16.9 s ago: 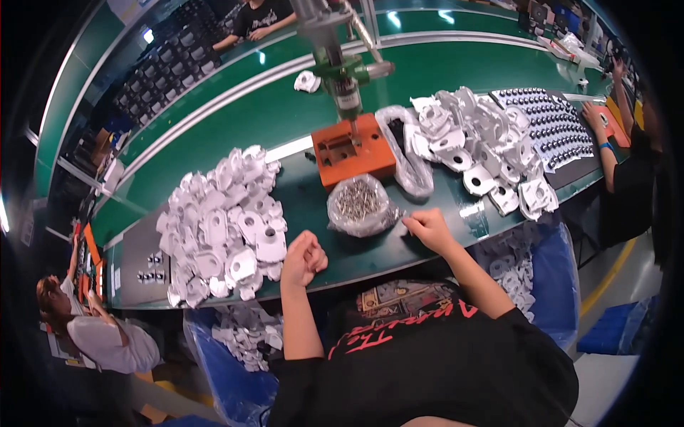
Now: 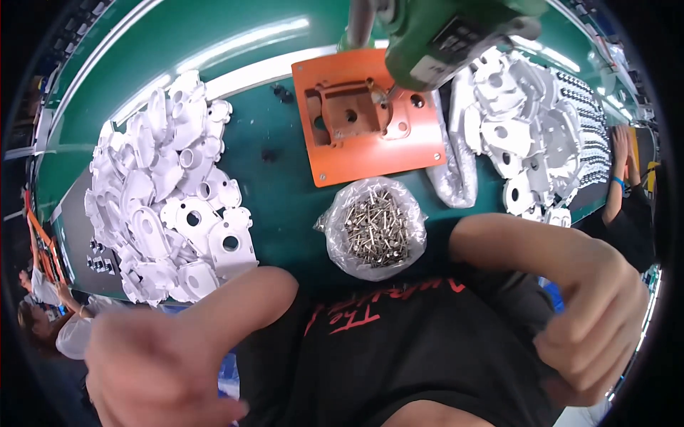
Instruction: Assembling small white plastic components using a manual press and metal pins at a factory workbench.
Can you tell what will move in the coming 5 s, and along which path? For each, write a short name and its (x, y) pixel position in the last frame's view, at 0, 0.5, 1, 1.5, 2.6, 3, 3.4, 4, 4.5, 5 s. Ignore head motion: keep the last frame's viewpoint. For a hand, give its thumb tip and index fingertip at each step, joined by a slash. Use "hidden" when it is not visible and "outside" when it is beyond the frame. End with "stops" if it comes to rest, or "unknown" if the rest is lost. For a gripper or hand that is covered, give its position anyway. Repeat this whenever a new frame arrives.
white plastic cover with tube socket: (231, 247) (231, 247) (236, 246) (241, 263) (413, 282) (395, 310) (418, 302) (387, 201) (382, 112) (378, 109)
white plastic plate with posts: (506, 136) (506, 136) (506, 136) (525, 150) (423, 251) (399, 282) (418, 278) (360, 182) (368, 118) (369, 118)
left hand: outside (244, 224)/(226, 193) (243, 237)/(222, 216) (239, 241)/(225, 227) (390, 277)/(380, 253) (367, 298)/(361, 296) (388, 294)/(382, 282) (336, 222)/(308, 198) (347, 133)/(344, 116) (349, 130)/(343, 121)
right hand: (548, 387)/(547, 366) (529, 190)/(520, 188) (518, 178)/(529, 155) (543, 143)/(538, 134) (431, 190)/(413, 195) (408, 214)/(392, 221) (419, 209)/(404, 215) (408, 187)/(416, 156) (429, 108)/(424, 100) (442, 90)/(438, 75)

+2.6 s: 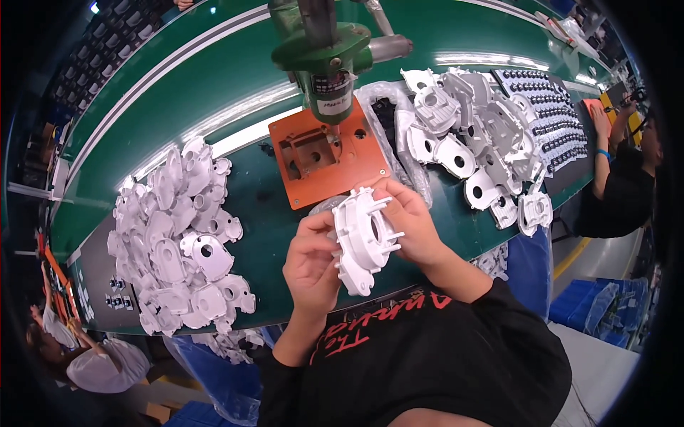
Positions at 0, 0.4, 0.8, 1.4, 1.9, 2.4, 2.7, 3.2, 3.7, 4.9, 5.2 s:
white plastic cover with tube socket: (346, 246) (334, 266) (354, 263) (316, 190) (329, 144) (326, 142) (324, 145) (316, 145) stops
white plastic plate with posts: (368, 235) (354, 264) (370, 260) (321, 197) (332, 154) stops
left hand: (347, 261)/(336, 242) (333, 282)/(327, 281) (352, 281)/(341, 266) (305, 227)/(283, 211) (318, 168)/(313, 156) (319, 166)/(313, 159) (326, 172)/(318, 166) (319, 173)/(316, 164) stops
right hand: (376, 193)/(365, 202) (356, 212)/(349, 222) (366, 208)/(359, 217) (364, 199)/(365, 173) (390, 139)/(385, 133) (386, 119)/(380, 108) (353, 134)/(348, 125) (349, 154)/(340, 143) (347, 147)/(340, 139) (353, 222)/(351, 218) (368, 184)/(358, 182)

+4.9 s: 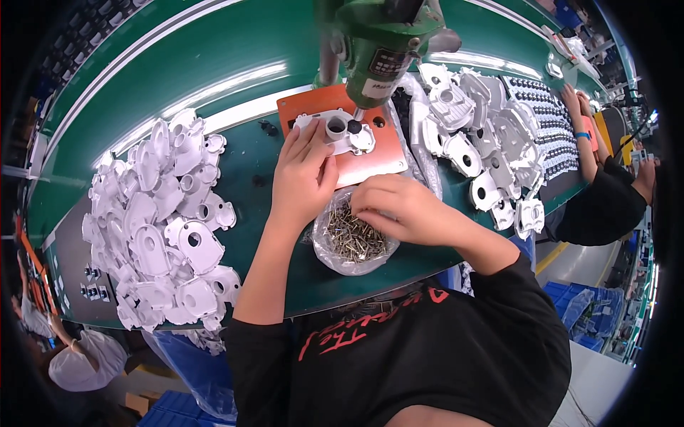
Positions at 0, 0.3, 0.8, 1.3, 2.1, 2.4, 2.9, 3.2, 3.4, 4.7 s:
small metal pin: hidden (371, 177) (373, 137) (357, 125) hidden hidden hidden hidden hidden hidden
right hand: (365, 215)/(364, 210) (386, 176)/(376, 173) (381, 145)/(376, 135) (365, 130)/(364, 120) (366, 123)/(367, 114) stops

